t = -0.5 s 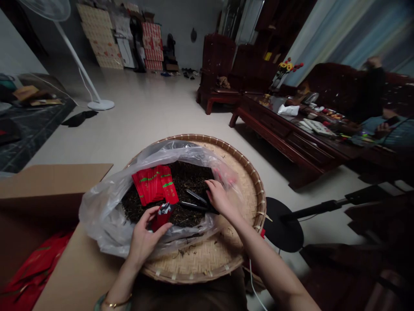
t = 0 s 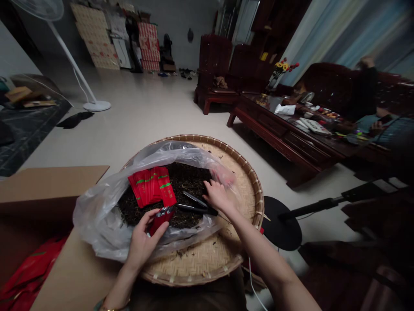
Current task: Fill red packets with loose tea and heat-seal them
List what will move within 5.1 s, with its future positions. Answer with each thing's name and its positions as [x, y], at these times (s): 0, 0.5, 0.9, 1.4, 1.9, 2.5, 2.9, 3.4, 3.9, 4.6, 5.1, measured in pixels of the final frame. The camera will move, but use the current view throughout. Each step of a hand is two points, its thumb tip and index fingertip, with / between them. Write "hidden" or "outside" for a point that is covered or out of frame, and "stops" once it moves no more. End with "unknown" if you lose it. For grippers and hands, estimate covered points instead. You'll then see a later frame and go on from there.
red foil tea packet: [160, 219] [159, 219] [160, 220] [160, 216] [161, 216] [168, 215] [172, 213] [171, 212] [170, 218] stops
handful of loose tea leaves: hidden hidden hidden [200, 186] [204, 185] [202, 185] [202, 184] [180, 193] [178, 199] [176, 204] [171, 207]
left hand: [166, 221]/[159, 212] [165, 221]/[159, 211] [168, 222]/[162, 210] [169, 218]/[159, 204] [169, 216]/[162, 200] [162, 214]/[175, 205] [160, 210]/[175, 204] [171, 205]/[171, 206] [166, 215]/[170, 215] stops
right hand: [206, 196]/[205, 184] [205, 187]/[202, 184] [205, 194]/[201, 185] [201, 194]/[198, 186] [205, 179]/[203, 179] [206, 178]/[204, 179] [202, 184]/[204, 179] [185, 198]/[183, 189] [180, 210]/[173, 198] [181, 212]/[171, 205] [177, 209]/[164, 207]

